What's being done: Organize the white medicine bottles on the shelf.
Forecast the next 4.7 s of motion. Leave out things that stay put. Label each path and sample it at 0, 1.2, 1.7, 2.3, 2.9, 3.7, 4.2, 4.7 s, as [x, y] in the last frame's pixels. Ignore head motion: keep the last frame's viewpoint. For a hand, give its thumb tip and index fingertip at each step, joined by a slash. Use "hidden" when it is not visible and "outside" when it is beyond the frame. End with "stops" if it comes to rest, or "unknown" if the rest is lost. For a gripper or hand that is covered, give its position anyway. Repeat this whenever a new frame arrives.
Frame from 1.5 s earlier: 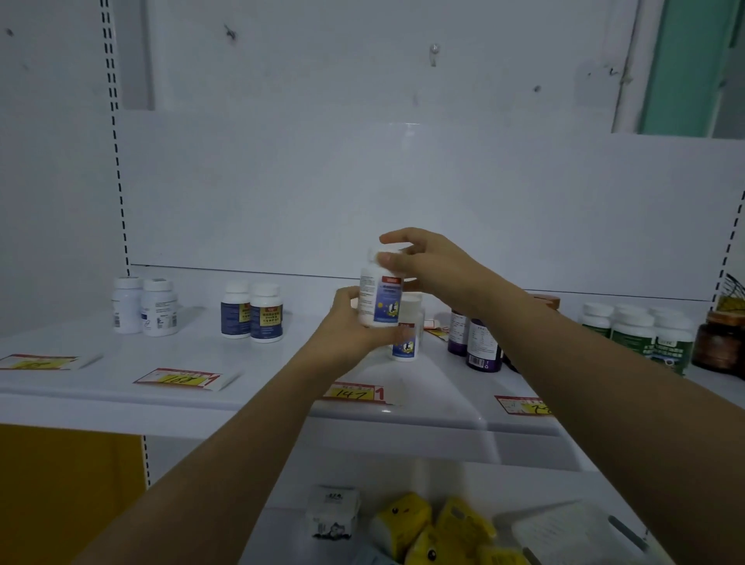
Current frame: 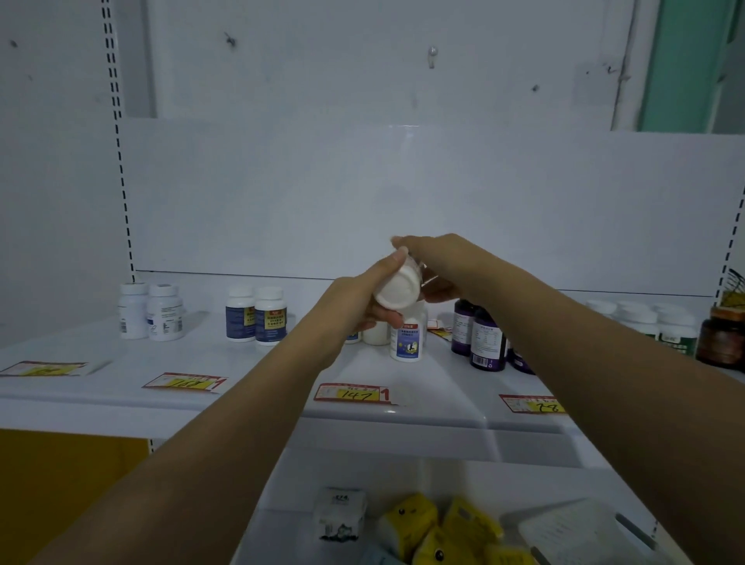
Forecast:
white medicine bottle with blue label: [397, 283] [356, 315] [362, 328] [373, 340] stops
white medicine bottle with blue label: [407, 332] [407, 332] [407, 332] [406, 335] [383, 285] [406, 298] stops
left hand: [403, 251]/[407, 290] [351, 354]/[338, 356] [353, 361]/[340, 364] [339, 357]/[338, 333] [403, 311]/[383, 284] [437, 330]/[397, 298] [439, 322]/[412, 298] [429, 323]/[403, 301]
right hand: [389, 241]/[400, 270] [354, 293]/[362, 282] [362, 299]/[372, 288] [398, 304]/[407, 296] [376, 251]/[385, 230] [392, 260]/[400, 257] [395, 261]/[401, 245] [395, 263]/[402, 251]

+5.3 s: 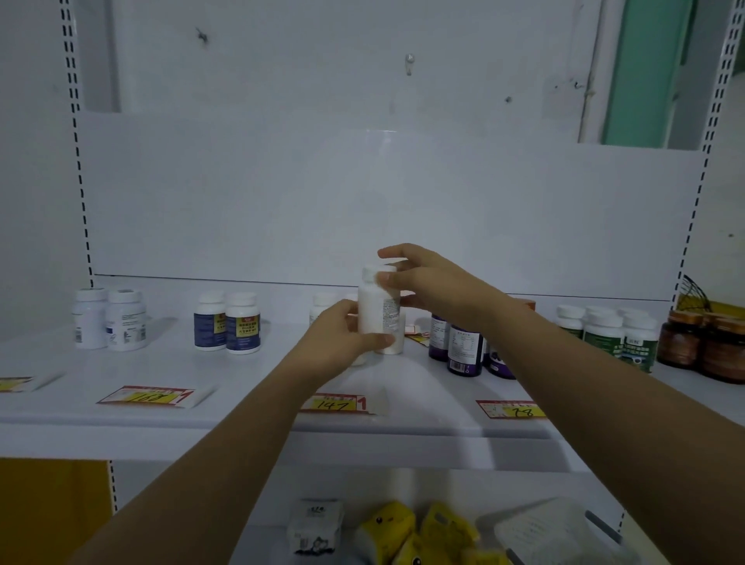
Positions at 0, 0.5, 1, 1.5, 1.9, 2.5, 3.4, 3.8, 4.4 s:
white medicine bottle with blue label: [378, 303] [388, 302] [373, 288] [391, 275] [416, 309] [388, 292] [384, 336] [384, 342] [384, 342]
left hand: [396, 331]/[375, 303] [397, 325]/[376, 303] [384, 315]/[360, 286] [409, 300]/[382, 274] [420, 270]/[419, 311] [405, 318]/[356, 281] [303, 406]/[313, 375] [306, 394]/[311, 372] [304, 390]/[311, 362]
right hand: [375, 276]/[374, 257] [381, 278]/[377, 260] [356, 281]/[371, 252] [377, 261]/[394, 223] [404, 279]/[415, 300] [383, 264]/[387, 247] [382, 310]/[368, 299] [337, 274]/[337, 274] [306, 289]/[309, 286]

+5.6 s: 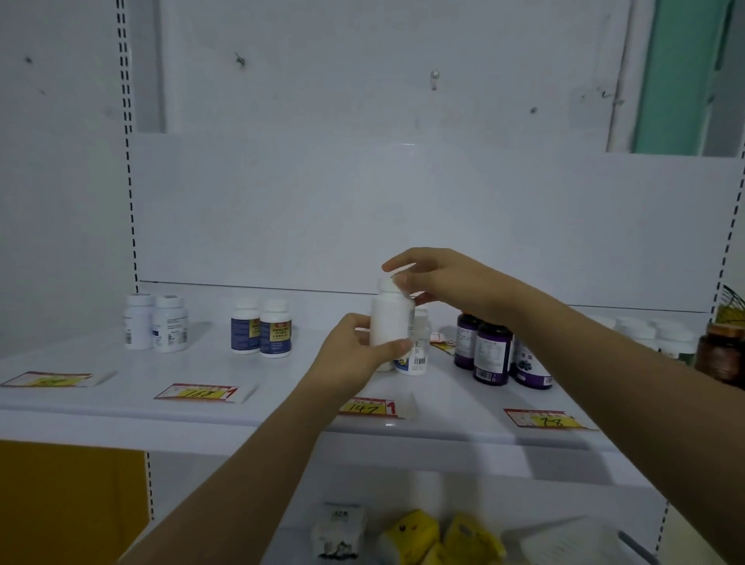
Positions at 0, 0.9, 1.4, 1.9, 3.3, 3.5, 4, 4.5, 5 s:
white medicine bottle with blue label: [392, 312] [394, 296] [399, 294] [392, 294] [401, 292] [394, 295] [389, 285] [423, 297] [379, 287]
left hand: [412, 336]/[381, 319] [417, 321]/[390, 300] [420, 323]/[390, 296] [411, 312]/[388, 297] [415, 327]/[393, 298] [415, 333]/[383, 300] [391, 305]/[381, 263] [421, 260]/[409, 285] [395, 302]/[352, 278]
right hand: [393, 278]/[381, 272] [388, 264]/[378, 242] [386, 259]/[383, 232] [385, 257]/[386, 239] [397, 263]/[394, 240] [387, 274]/[387, 258] [376, 302]/[378, 256] [405, 255]/[418, 275] [369, 252]/[391, 253]

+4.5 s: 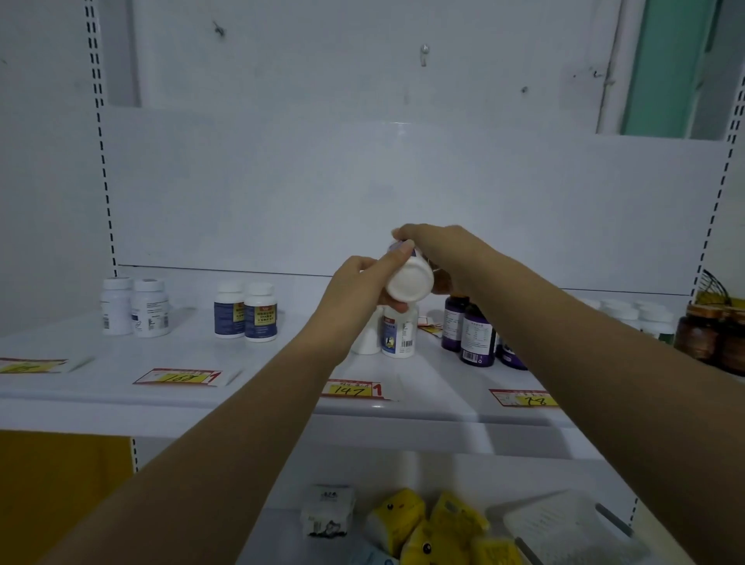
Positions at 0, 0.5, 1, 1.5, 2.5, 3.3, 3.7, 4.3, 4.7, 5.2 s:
white medicine bottle with blue label: [409, 276] [363, 266] [323, 264] [326, 308] [336, 297] stops
white medicine bottle with blue label: hidden hidden [365, 286] [364, 282] [363, 273] [361, 304] [375, 296] [389, 290] [387, 278] [393, 273]
left hand: [408, 240]/[396, 266] [381, 284]/[338, 260] [335, 350]/[327, 330] [331, 351]/[321, 352] [332, 352]/[322, 349] [392, 332]/[359, 299] [395, 323]/[376, 299] [410, 321]/[398, 310] [408, 307]/[396, 296] [413, 300]/[378, 284]
right hand: [392, 235]/[405, 256] [354, 232]/[378, 234] [331, 240]/[332, 225] [336, 291]/[338, 287] [355, 254]/[359, 245] [336, 259]/[365, 263] [366, 267]/[355, 259] [379, 262]/[368, 249] [375, 240]/[367, 244] [368, 242]/[392, 231]

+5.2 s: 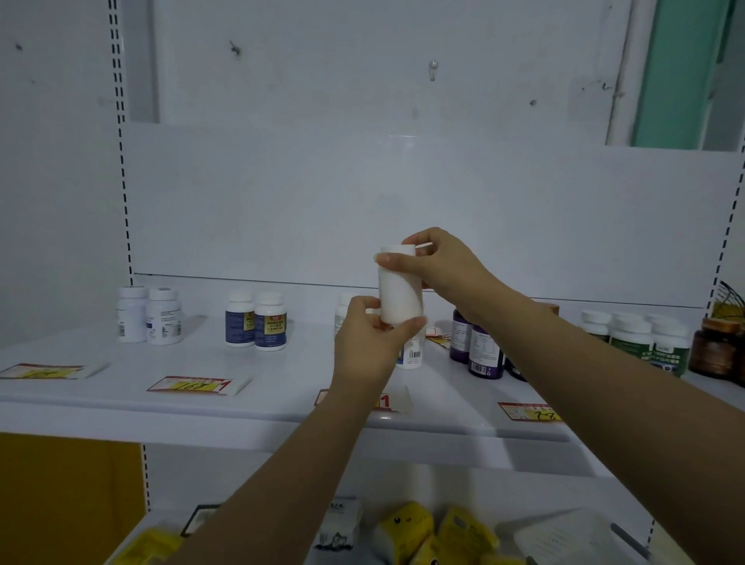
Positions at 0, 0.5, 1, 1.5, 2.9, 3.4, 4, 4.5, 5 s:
white medicine bottle with blue label: [400, 285] [391, 296] [402, 287] [396, 288] [417, 292] [387, 266] [378, 264] [378, 296] [378, 296]
left hand: [421, 311]/[386, 295] [416, 325]/[391, 305] [410, 310]/[398, 303] [408, 317]/[393, 299] [410, 254]/[410, 274] [408, 288]/[354, 244] [336, 353]/[333, 344] [334, 360]/[333, 359] [333, 360]/[334, 359]
right hand: [376, 254]/[400, 243] [386, 260]/[379, 257] [381, 242]/[377, 254] [375, 249]/[377, 249] [408, 262]/[413, 288] [377, 224]/[383, 224] [373, 238]/[368, 224] [374, 298]/[374, 292] [377, 284]/[380, 278]

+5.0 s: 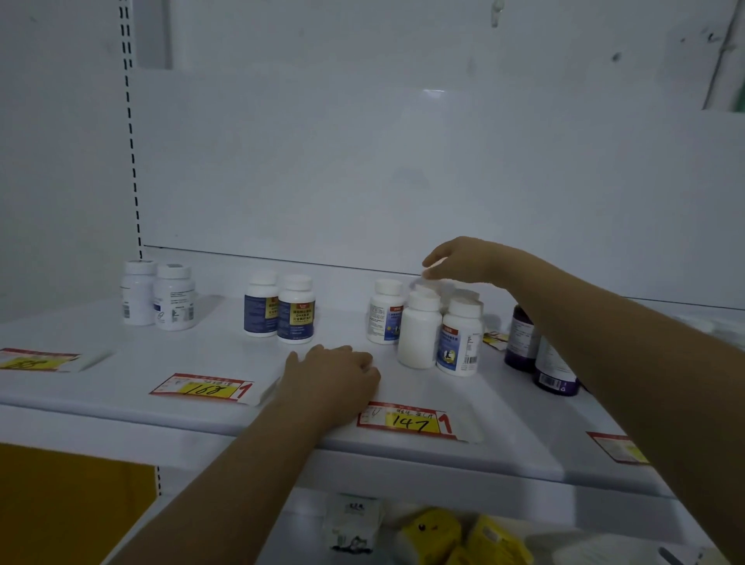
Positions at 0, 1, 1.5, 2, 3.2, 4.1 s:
white medicine bottle with blue label: [467, 295] [474, 240] [452, 290] [469, 314] [488, 301] [490, 299]
left hand: [373, 361]/[370, 358] [377, 353]/[363, 333] [445, 322]/[407, 275] [476, 349]/[434, 309] [493, 356]/[457, 316] [499, 342]/[465, 307]
right hand: [424, 271]/[425, 264] [474, 201]/[484, 199] [445, 239]/[432, 234] [436, 261]/[440, 248] [460, 254]/[443, 235] [480, 259]/[461, 238]

